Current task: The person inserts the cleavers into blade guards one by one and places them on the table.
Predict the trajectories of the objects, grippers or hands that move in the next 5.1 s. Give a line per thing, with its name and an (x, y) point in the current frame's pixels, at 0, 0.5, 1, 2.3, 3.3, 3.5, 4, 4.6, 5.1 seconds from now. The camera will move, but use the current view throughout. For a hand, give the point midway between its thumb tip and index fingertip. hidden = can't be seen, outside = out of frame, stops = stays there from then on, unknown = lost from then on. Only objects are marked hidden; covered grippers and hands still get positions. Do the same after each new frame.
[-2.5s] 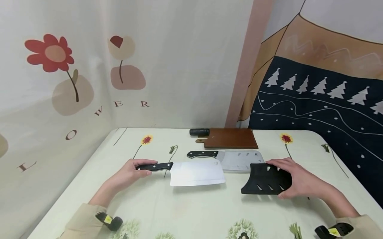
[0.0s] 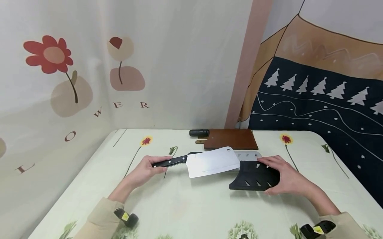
steel cleaver with black riveted handle: (203, 163) (204, 174) (203, 177) (208, 176) (212, 174) (211, 173) (213, 174) stops
left hand: (164, 165) (165, 168) (164, 170) (169, 168) (173, 167) (172, 167) (172, 169) (175, 167) (177, 166)

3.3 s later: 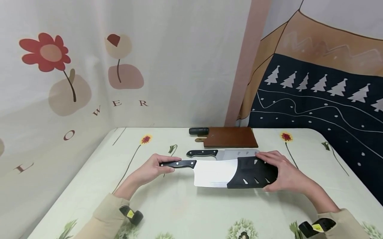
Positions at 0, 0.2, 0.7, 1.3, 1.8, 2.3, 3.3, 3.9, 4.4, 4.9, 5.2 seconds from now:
steel cleaver with black riveted handle: (211, 172) (211, 172) (212, 173) (214, 173) (215, 172) (220, 169) (220, 171) (226, 169) (226, 168) (233, 169) (232, 168)
black slotted blade guard: (257, 172) (256, 172) (257, 172) (259, 172) (260, 172) (258, 169) (257, 172) (253, 169) (253, 169) (248, 169) (247, 169)
left hand: (172, 166) (171, 166) (172, 167) (175, 166) (177, 165) (181, 163) (180, 163) (186, 163) (188, 163) (193, 165) (195, 165)
right hand: (254, 172) (253, 172) (254, 173) (256, 173) (256, 172) (255, 169) (253, 171) (249, 169) (250, 168) (245, 169) (244, 169)

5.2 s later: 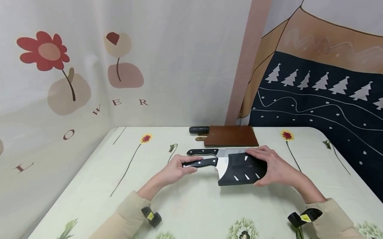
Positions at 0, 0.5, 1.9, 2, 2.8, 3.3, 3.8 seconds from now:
steel cleaver with black riveted handle: (233, 167) (234, 167) (237, 184) stops
black slotted blade guard: (248, 168) (248, 168) (251, 186) stops
left hand: (195, 164) (197, 164) (188, 181) (187, 182) (183, 183) (181, 181) (175, 167)
right hand: (245, 168) (245, 168) (247, 185) (247, 186) (247, 188) (249, 188) (262, 166)

